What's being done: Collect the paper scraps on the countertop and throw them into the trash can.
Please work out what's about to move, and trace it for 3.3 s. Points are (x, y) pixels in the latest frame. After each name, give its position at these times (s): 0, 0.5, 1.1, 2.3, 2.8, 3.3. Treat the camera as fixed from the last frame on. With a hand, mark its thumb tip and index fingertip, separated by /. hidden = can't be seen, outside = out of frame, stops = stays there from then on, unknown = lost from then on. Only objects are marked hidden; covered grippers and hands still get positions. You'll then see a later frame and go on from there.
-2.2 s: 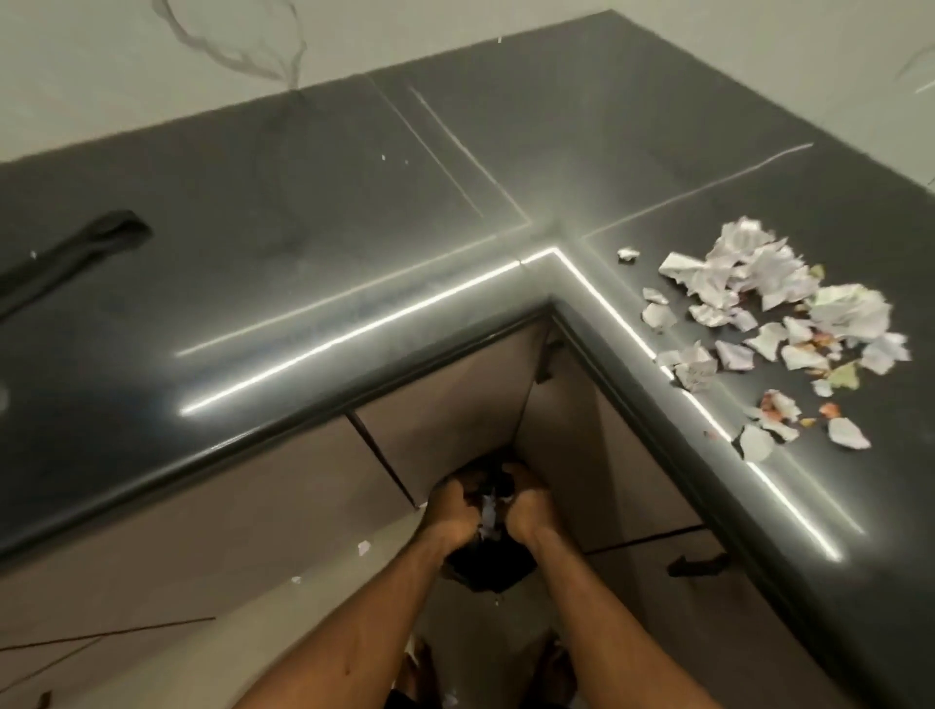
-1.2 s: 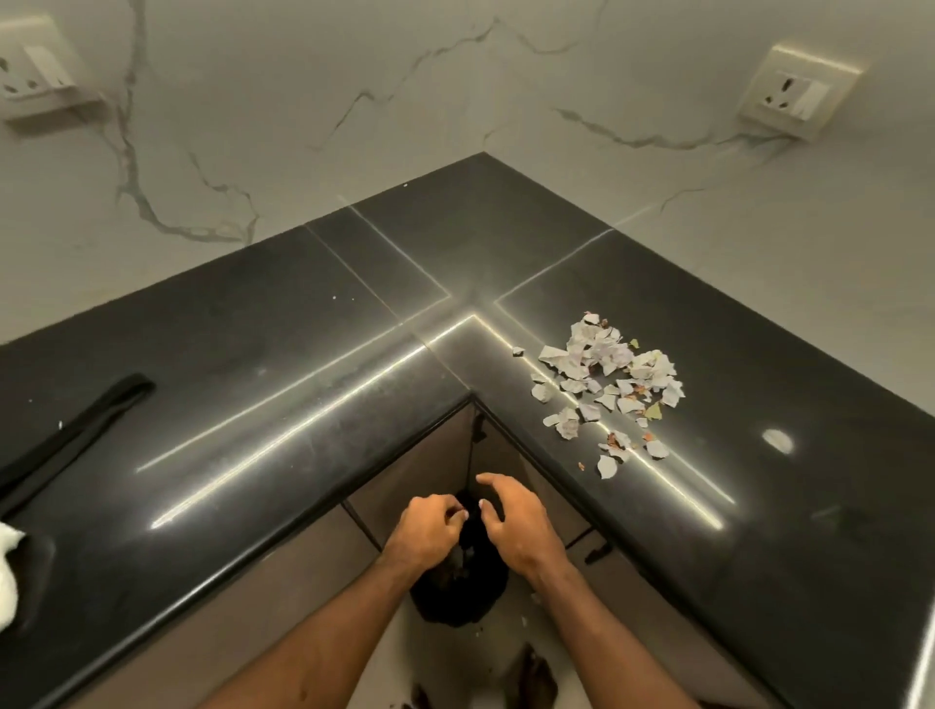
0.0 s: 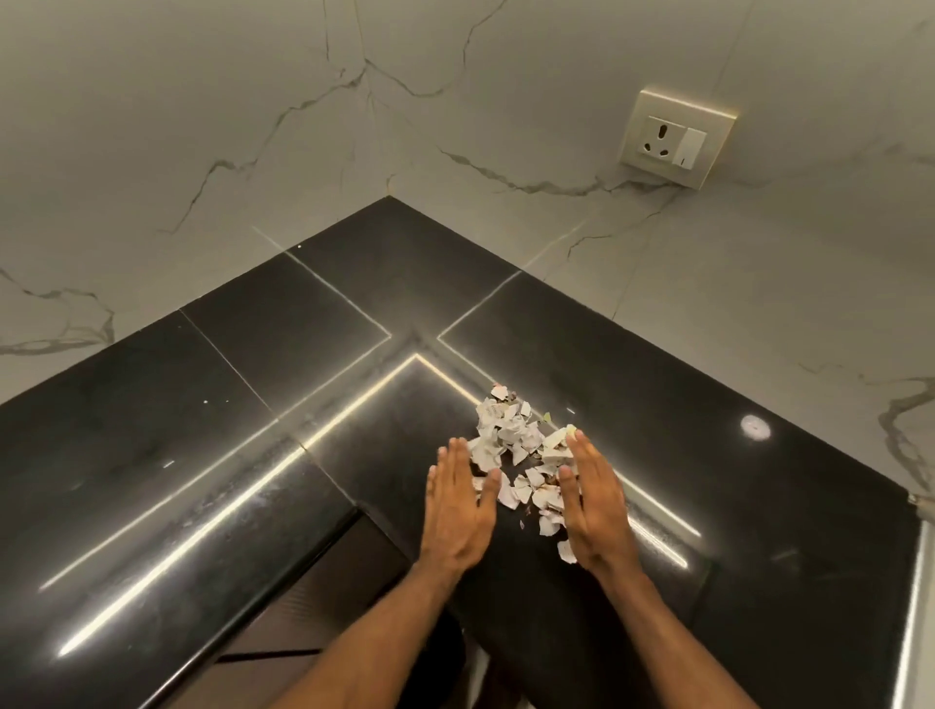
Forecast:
pile of white paper scraps: (523, 460) (519, 467) (531, 488) (522, 488) (525, 480) (528, 476)
left hand: (497, 472)/(461, 436) (507, 467)/(464, 427) (511, 449)/(492, 422) (510, 524)/(518, 445) (525, 488)/(523, 483) (519, 489)/(522, 489)
right hand: (564, 464)/(568, 430) (495, 387)/(485, 376) (571, 455)/(563, 430) (540, 533)/(532, 445) (547, 502)/(536, 482) (547, 493)/(542, 492)

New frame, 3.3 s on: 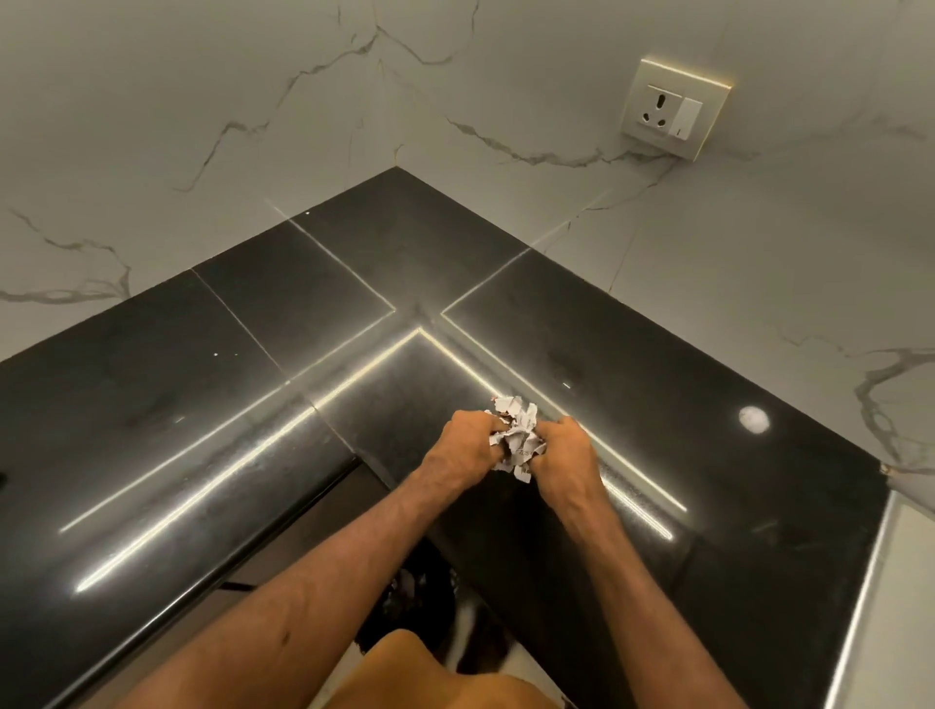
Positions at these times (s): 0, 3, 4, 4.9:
pile of white paper scraps: (516, 436) (494, 437) (479, 490) (426, 516)
left hand: (505, 445)/(508, 445) (470, 434)/(455, 411) (471, 444)/(470, 427) (404, 502)/(406, 501)
right hand: (531, 448)/(526, 448) (499, 401)/(493, 384) (492, 475)/(478, 441) (452, 493)/(434, 468)

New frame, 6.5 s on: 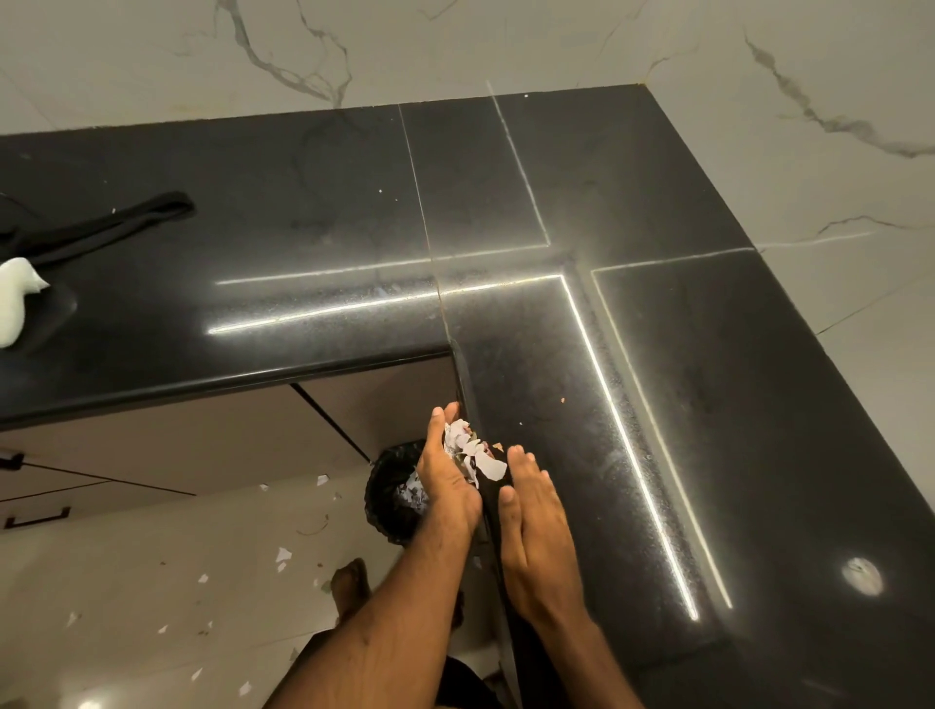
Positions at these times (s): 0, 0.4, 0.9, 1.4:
pile of white paper scraps: (472, 452) (460, 449) (453, 442) hidden
left hand: (447, 412)/(459, 411) (445, 417)/(457, 413) (444, 419)/(459, 414) (412, 432)/(443, 434)
right hand: (499, 489)/(506, 446) (500, 447)/(488, 416) (471, 458)/(470, 422) (416, 450)/(417, 420)

